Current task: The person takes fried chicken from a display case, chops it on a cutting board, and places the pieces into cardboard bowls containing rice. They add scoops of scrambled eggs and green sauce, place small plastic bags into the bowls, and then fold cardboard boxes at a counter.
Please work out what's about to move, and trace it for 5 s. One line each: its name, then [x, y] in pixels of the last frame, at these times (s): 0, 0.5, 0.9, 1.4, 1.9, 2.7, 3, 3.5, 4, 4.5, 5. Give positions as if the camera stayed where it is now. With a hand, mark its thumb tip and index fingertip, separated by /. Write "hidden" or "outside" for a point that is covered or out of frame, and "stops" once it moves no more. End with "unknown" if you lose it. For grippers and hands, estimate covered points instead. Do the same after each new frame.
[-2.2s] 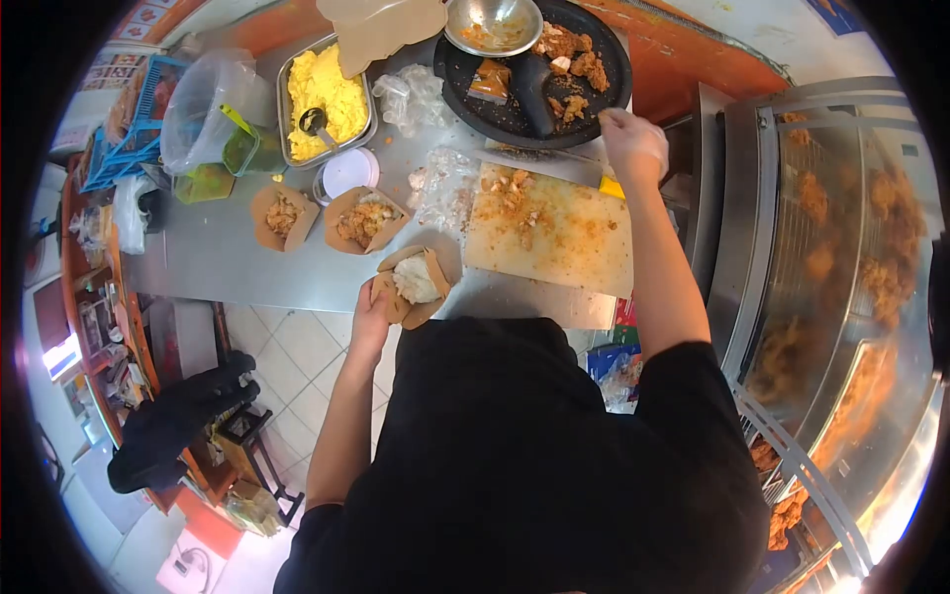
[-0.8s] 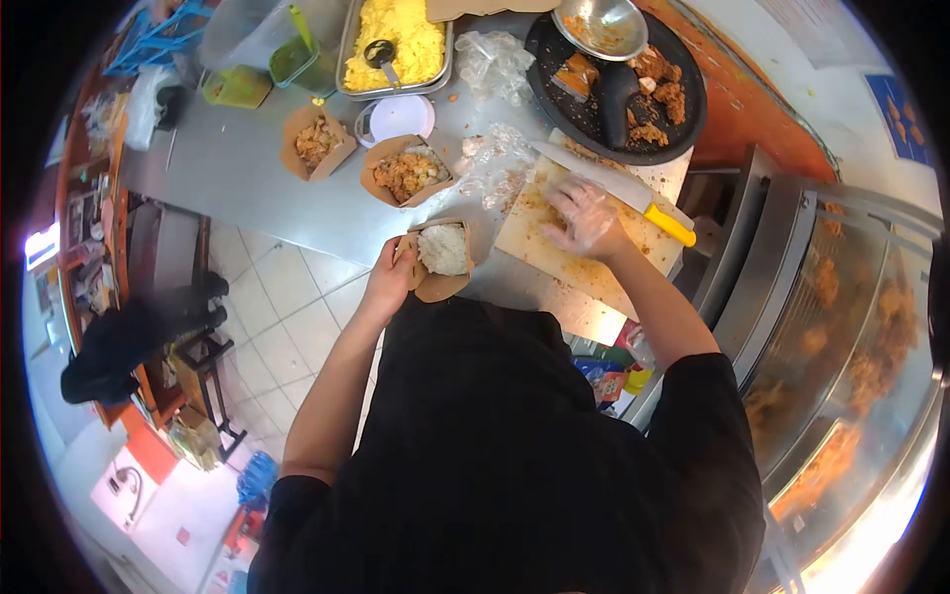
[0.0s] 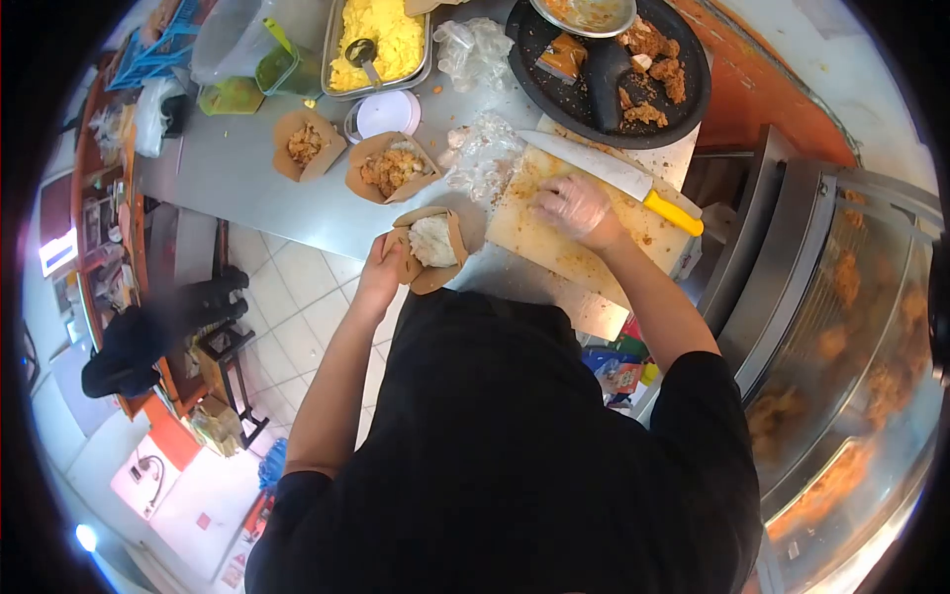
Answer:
cardboard bowl of rice: [430, 247] [431, 244] [416, 246] [332, 232] [308, 218] stops
yellow-handled knife: [613, 177] [613, 177] [613, 177] [613, 177] [613, 177] [613, 177] [613, 177] [613, 177] [609, 168] [589, 209] [574, 218]
handful of chopped fried chicken: [552, 202] [631, 208] [384, 255] hidden hidden hidden hidden hidden hidden hidden hidden
fried chicken pieces: hidden hidden hidden hidden [769, 529] [786, 525] [771, 544] [607, 264] [571, 212] stops
left hand: [399, 238]/[399, 229] [407, 228]/[410, 218] [406, 236]/[414, 219] [310, 224]/[330, 221] [354, 210]/[369, 212] [447, 291]/[462, 298] [466, 272]/[480, 281] [456, 236]/[470, 244] [525, 246]/[516, 222] [543, 209]/[534, 172] [539, 193]/[550, 152]
right hand: [543, 209]/[541, 196] [634, 179]/[634, 188] [411, 257]/[420, 233] [620, 517]/[627, 514] [758, 552]/[777, 546] [785, 552]/[794, 542] [777, 572]/[786, 566] [597, 254]/[601, 248] [677, 215]/[676, 194] [624, 250]/[639, 260] [585, 255]/[603, 268]

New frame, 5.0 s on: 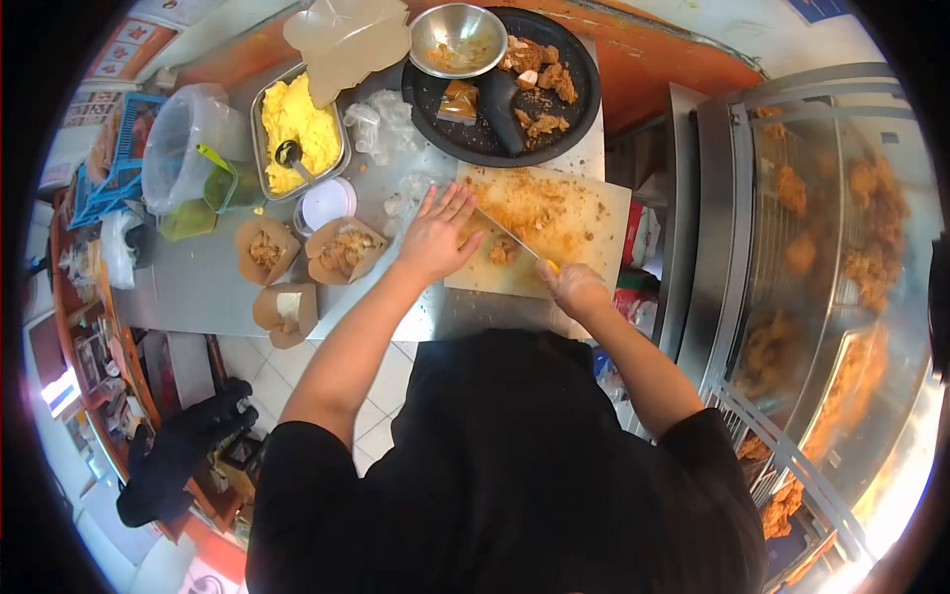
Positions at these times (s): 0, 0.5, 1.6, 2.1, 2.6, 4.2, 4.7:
cardboard bowl of rice: [287, 313] [287, 313] [287, 313] [287, 313] [287, 313] [231, 288] [230, 285]
yellow-handled knife: [518, 241] [524, 248] [513, 268] [493, 186] [514, 190] stops
fried chicken pieces: [517, 238] [517, 238] [517, 238] [517, 238] [495, 245] hidden hidden
left hand: [475, 231]/[472, 192] [477, 244]/[471, 199] [466, 274]/[461, 225] [421, 342]/[400, 309] [356, 414]/[335, 403] [251, 296]/[259, 291] [340, 300]/[343, 287]
right hand: [535, 270]/[558, 276] [543, 268]/[569, 287] [528, 290]/[554, 301] [534, 222]/[548, 188] [485, 260]/[482, 253] [684, 475]/[694, 469] [800, 484]/[802, 475]

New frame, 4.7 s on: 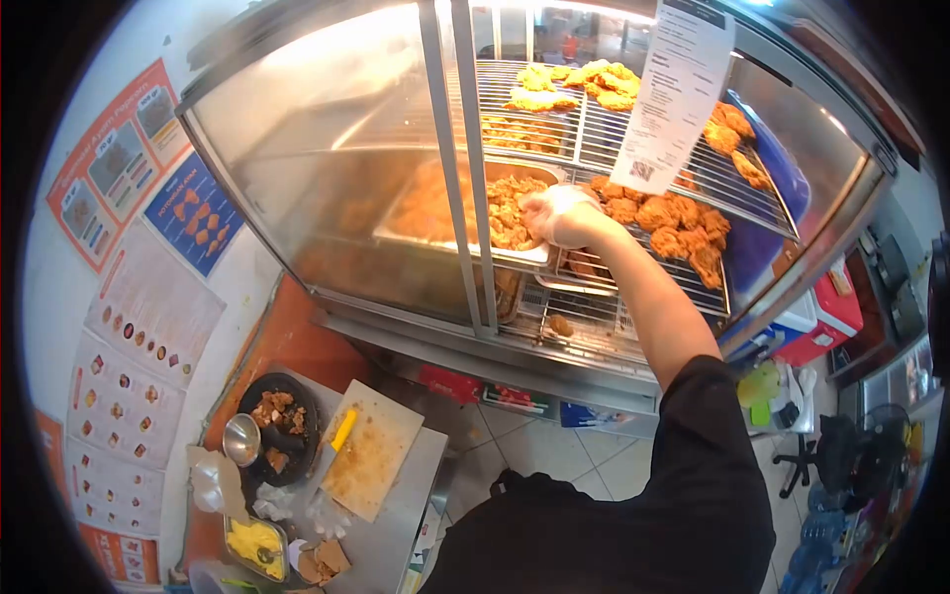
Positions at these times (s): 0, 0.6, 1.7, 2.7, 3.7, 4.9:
yellow-handled knife: [331, 451] [331, 451] [320, 463] [363, 471] [361, 456] [366, 473]
fried chicken pieces: [531, 212] [562, 199] [336, 457] stops
left hand: [360, 588]/[358, 583] [385, 570]/[385, 564] [360, 484]/[348, 481] [340, 488]/[317, 476] [356, 475]/[344, 470] [341, 490]/[323, 479]
right hand: [536, 216]/[538, 214] [562, 184]/[555, 184] [331, 434]/[335, 429] [372, 464]/[397, 458] [383, 452]/[408, 451] [380, 465]/[407, 457]

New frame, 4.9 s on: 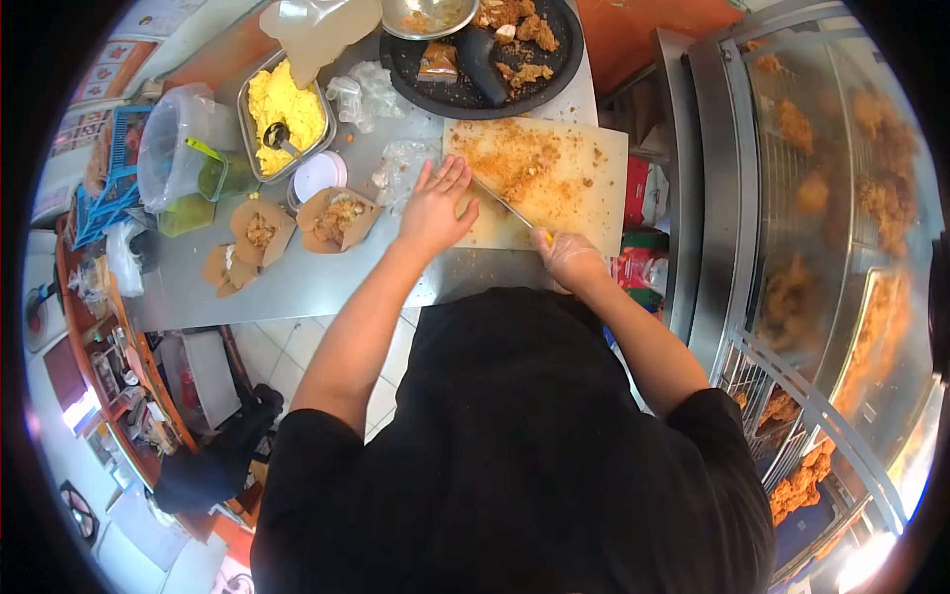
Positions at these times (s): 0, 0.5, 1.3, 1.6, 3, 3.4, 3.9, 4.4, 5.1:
yellow-handled knife: [508, 206] [508, 209] [498, 154] stops
black serving ladle: [278, 138] [278, 138] [278, 138] [278, 138] [293, 141] [252, 124] hidden hidden [274, 137]
fried chicken pieces: [517, 175] [517, 175] [502, 203] [522, 165] hidden hidden hidden hidden hidden
left hand: [471, 199]/[469, 163] [470, 203]/[469, 164] [421, 436]/[416, 433] [424, 441]/[424, 440] [314, 386]/[319, 386] [214, 355]/[217, 352] [309, 417]/[315, 421] [248, 367]/[249, 364] [243, 349]/[248, 348]
right hand: [536, 230]/[557, 252] [529, 236]/[549, 255] [495, 210]/[489, 195] [506, 167]/[503, 159] [287, 138]/[303, 128] [250, 115]/[257, 124] [308, 90]/[310, 74] [269, 132]/[273, 134] [262, 138]/[286, 104]

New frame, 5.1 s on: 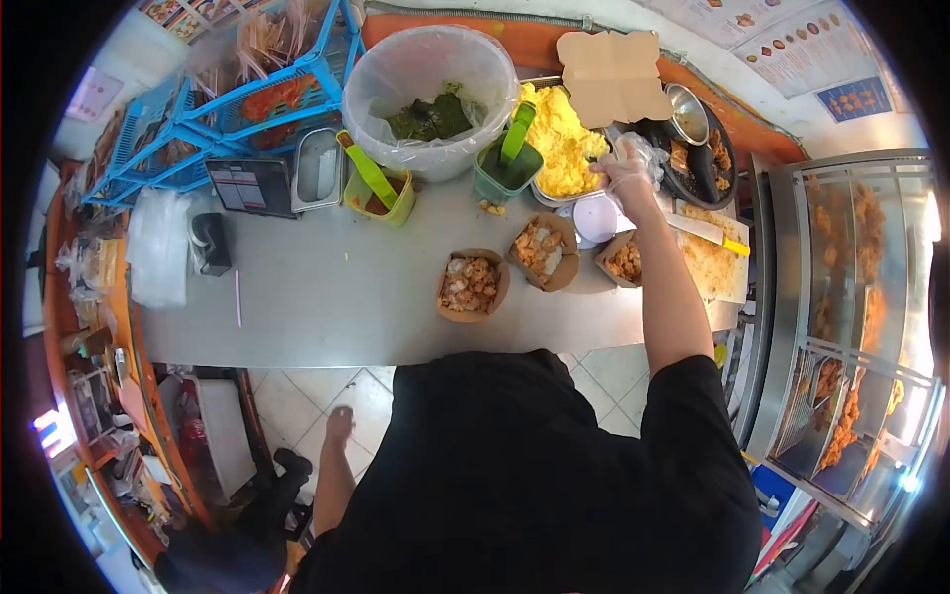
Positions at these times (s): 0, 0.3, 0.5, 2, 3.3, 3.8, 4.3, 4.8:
black serving ladle: [600, 163] [605, 176] [584, 227] [603, 154] [591, 136] [567, 161] [619, 168] [563, 155]
scoop of scrambled eggs: [594, 148] [602, 169] [579, 225] [550, 264] stops
scoop of scrambled eggs: hidden hidden hidden [600, 144] [469, 302] stops
scoop of scrambled eggs: hidden hidden hidden hidden hidden hidden [610, 164] [555, 149]
left hand: [349, 405]/[350, 404] [346, 381]/[345, 376] [362, 411]/[362, 411] [353, 404]/[354, 405] [382, 434]/[382, 430] [371, 442]/[367, 445] [347, 405]/[346, 400] [365, 407]/[364, 402]
right hand: [601, 159]/[615, 141] [611, 194]/[625, 170] [604, 252]/[600, 214] [623, 168]/[612, 169] [602, 154]/[603, 154] [579, 166]/[573, 169] [635, 176]/[631, 177] [574, 154]/[567, 159]

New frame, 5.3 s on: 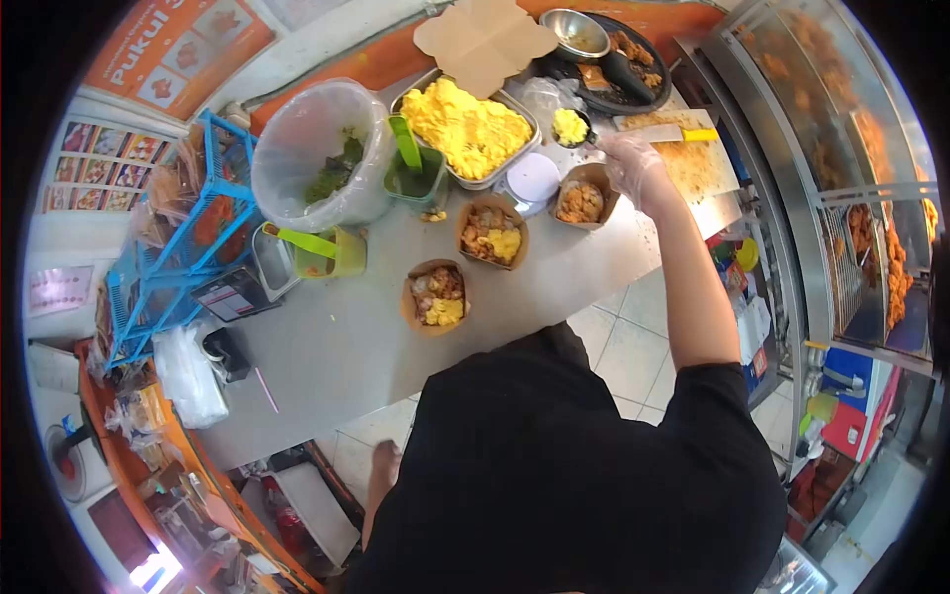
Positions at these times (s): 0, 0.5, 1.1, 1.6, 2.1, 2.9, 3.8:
black serving ladle: [574, 131] [589, 196] [491, 107] hidden hidden hidden hidden
scoop of scrambled eggs: [570, 126] [577, 210] [572, 210] [572, 210] [572, 210] hidden hidden
left hand: [394, 440]/[394, 440] [394, 431]/[395, 427] [425, 442]/[424, 438] [441, 469]/[442, 472] [256, 384]/[266, 387] [267, 218]/[265, 198] [254, 235]/[248, 208]
right hand: [601, 135]/[592, 140] [607, 225]/[609, 215] [517, 103]/[524, 109] [340, 161]/[351, 158] [359, 137]/[363, 136] [369, 167]/[376, 167] [330, 160]/[329, 169]

